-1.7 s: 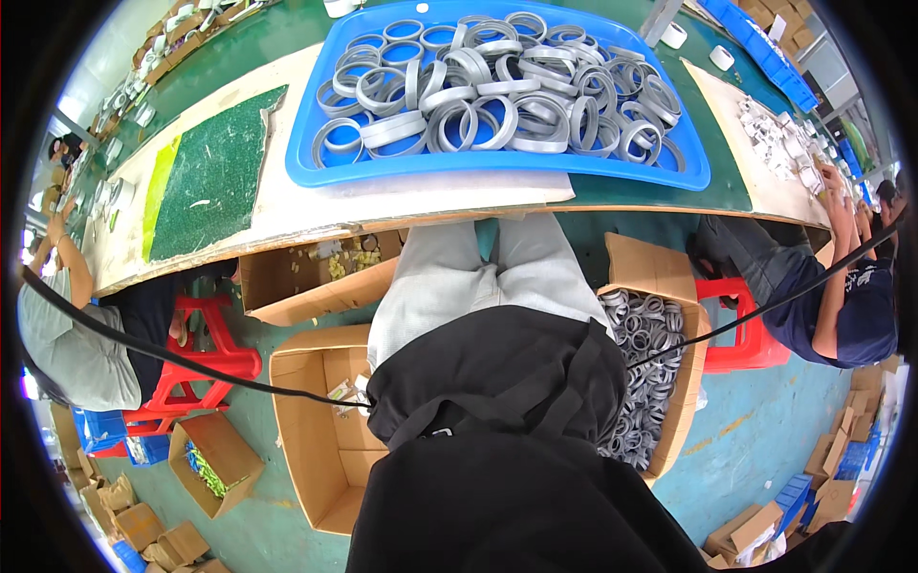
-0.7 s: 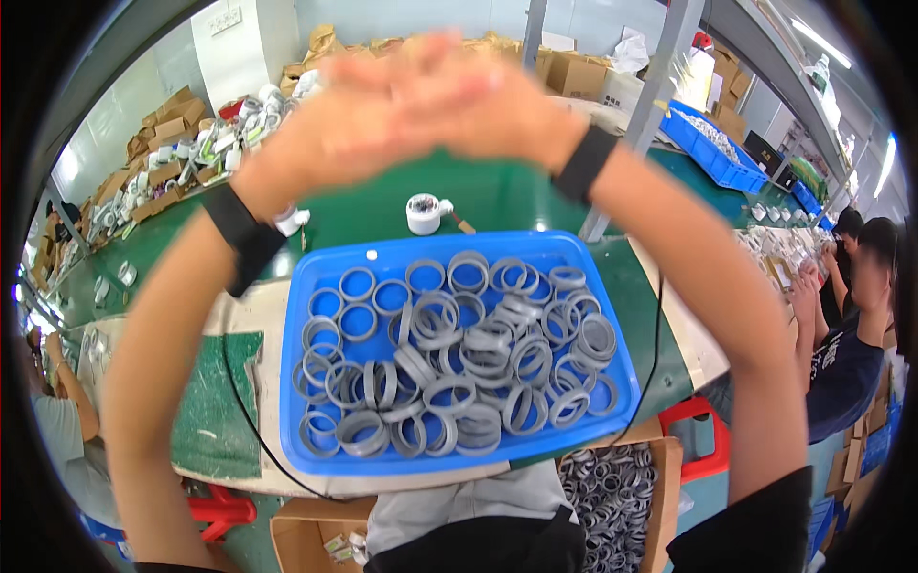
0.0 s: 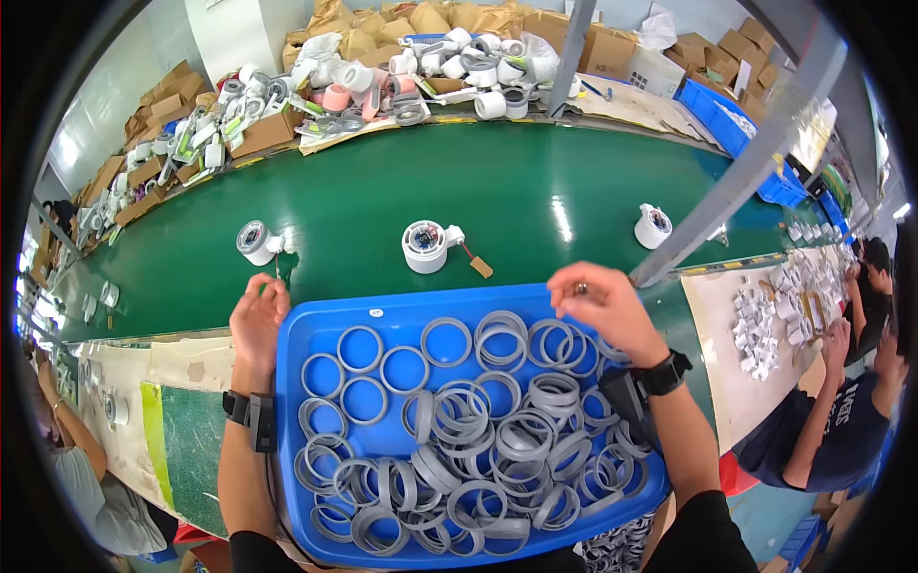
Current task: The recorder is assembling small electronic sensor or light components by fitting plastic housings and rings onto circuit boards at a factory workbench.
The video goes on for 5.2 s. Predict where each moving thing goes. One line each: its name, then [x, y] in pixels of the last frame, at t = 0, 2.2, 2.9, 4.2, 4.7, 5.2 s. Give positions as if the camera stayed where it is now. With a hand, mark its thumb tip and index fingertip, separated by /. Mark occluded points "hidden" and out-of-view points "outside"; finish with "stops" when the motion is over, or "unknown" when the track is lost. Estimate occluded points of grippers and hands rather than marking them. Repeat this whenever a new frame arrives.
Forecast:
white round housing with circuit board: [425, 245] [425, 245] [425, 245] [425, 245] [425, 245] [343, 253]
gray plastic ring: hidden [567, 368] [567, 396] [541, 387] [463, 239] [326, 250]
left hand: [253, 287]/[268, 279] [277, 291]/[289, 287] [285, 289]/[295, 286] [284, 291]/[292, 288] [312, 290]/[316, 282] [321, 270]/[314, 252]
right hand: [560, 309]/[545, 287] [580, 410]/[532, 321] [556, 375]/[551, 384] [565, 429]/[506, 354] [467, 300]/[416, 210] [349, 264]/[317, 242]

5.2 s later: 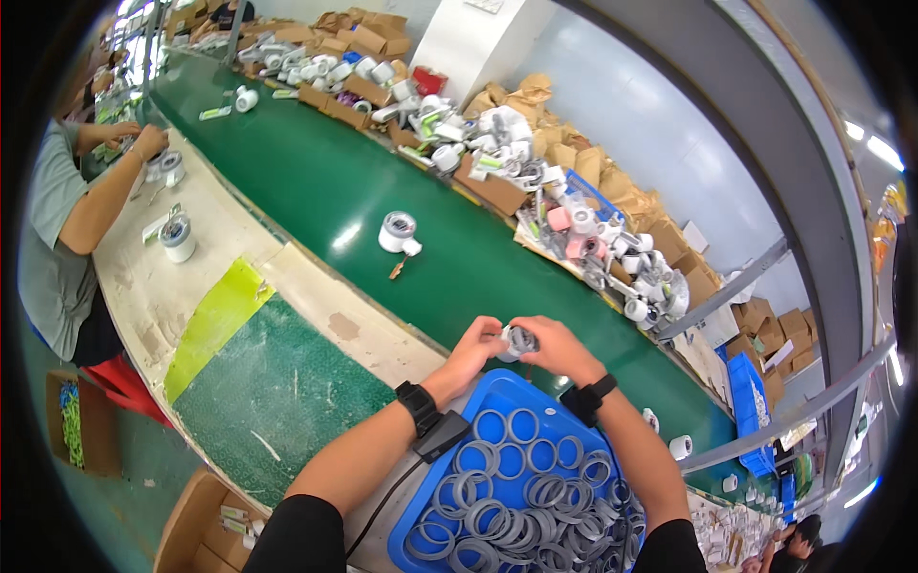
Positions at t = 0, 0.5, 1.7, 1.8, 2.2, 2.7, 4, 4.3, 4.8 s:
white round housing with circuit board: [512, 342] [530, 321] [560, 410] [564, 405] [567, 427] [519, 320] [487, 320] stops
gray plastic ring: [524, 340] [548, 326] [624, 458] [581, 420] [568, 439] [527, 318] [499, 317] stops
gray plastic ring: [569, 453] hidden hidden hidden hidden hidden [572, 446] [638, 466] [649, 483]
left hand: [502, 346]/[503, 328] [525, 358]/[534, 307] [617, 477]/[627, 378] [600, 453]/[629, 382] [599, 464]/[654, 415] [524, 369]/[568, 308] [536, 454]/[567, 415] [548, 475]/[601, 413] [603, 507]/[664, 483]
right hand: [524, 358]/[515, 325] [533, 347]/[546, 311] [627, 504]/[697, 453] [609, 479]/[667, 437] [640, 430]/[632, 399] [540, 350]/[562, 308] [583, 457]/[580, 446] [623, 494]/[616, 462] [628, 522]/[626, 456]

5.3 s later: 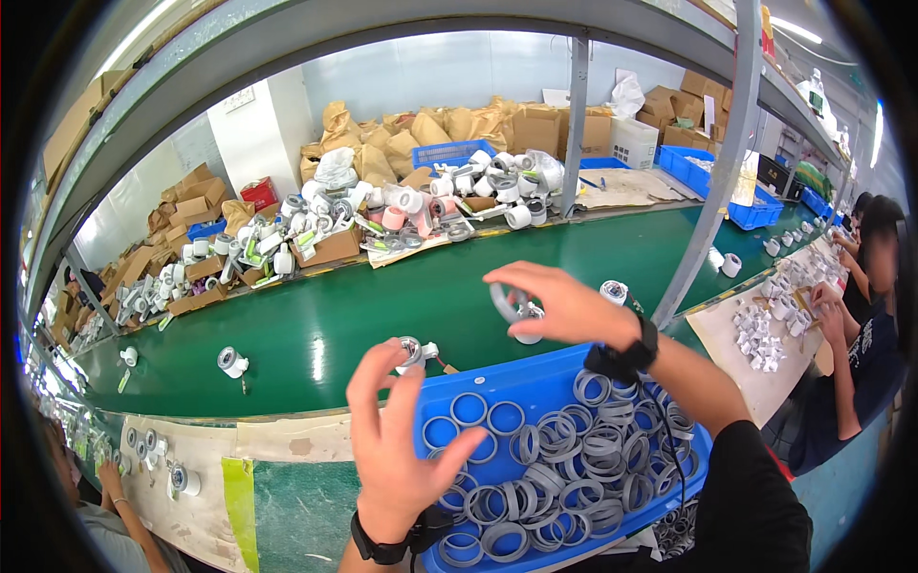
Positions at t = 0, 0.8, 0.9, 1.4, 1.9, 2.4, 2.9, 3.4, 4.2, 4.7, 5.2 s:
white round housing with circuit board: [528, 325] [448, 385] [440, 401] [446, 407] [449, 404] [440, 401] [479, 415] [499, 324] [420, 355] stops
gray plastic ring: [506, 302] [506, 357] [537, 371] [565, 402] [553, 400] [458, 406] [474, 418] [495, 318] [418, 348] stops
left hand: [485, 427]/[428, 369] [485, 415]/[430, 350] [490, 428]/[421, 357] [462, 451]/[417, 356] [476, 447]/[417, 355] [471, 401]/[437, 361] [503, 421]/[491, 365] [449, 376]/[417, 319] [363, 354]/[343, 328] [413, 359]/[403, 327] [425, 360]/[420, 333]
right hand: [518, 339]/[489, 287] [498, 420]/[469, 332] [526, 441]/[491, 334] [528, 460]/[530, 363] [521, 454]/[529, 371] [484, 430]/[456, 397] [461, 374]/[439, 348] [496, 327]/[485, 298] [428, 508]/[408, 473] [427, 493]/[402, 459] [441, 499]/[424, 469]

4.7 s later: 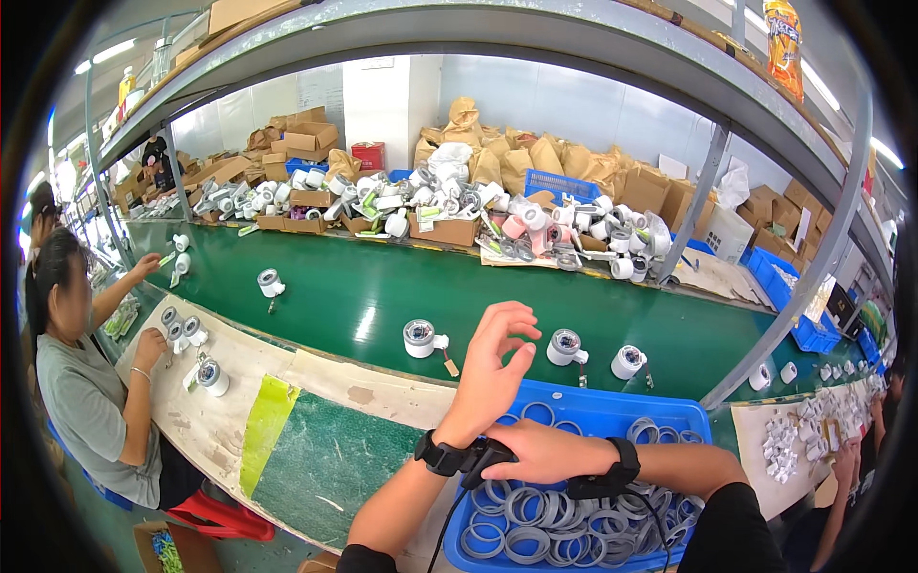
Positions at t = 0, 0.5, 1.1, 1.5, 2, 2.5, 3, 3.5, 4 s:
white round housing with circuit board: [627, 361] [627, 361] [627, 361] [627, 361] [627, 361] [627, 361] [627, 361] [627, 361] [577, 359]
gray plastic ring: [567, 433] [567, 433] [567, 433] [567, 433] [567, 433] [567, 433] [567, 433] [565, 392] [563, 362]
left hand: [528, 351]/[534, 320] [537, 355]/[544, 330] [618, 461]/[605, 388] [601, 433]/[591, 397] [608, 427]/[601, 383] [609, 433]/[604, 392] [532, 404]/[540, 366] [509, 377]/[519, 360] [460, 342]/[467, 340]
right hand: [485, 474]/[470, 438] [491, 485]/[482, 453] [576, 318]/[569, 280] [534, 311]/[534, 274] [550, 301]/[538, 301] [555, 310]/[544, 320] [577, 414]/[575, 404] [556, 447]/[555, 425] [568, 366]/[552, 349]

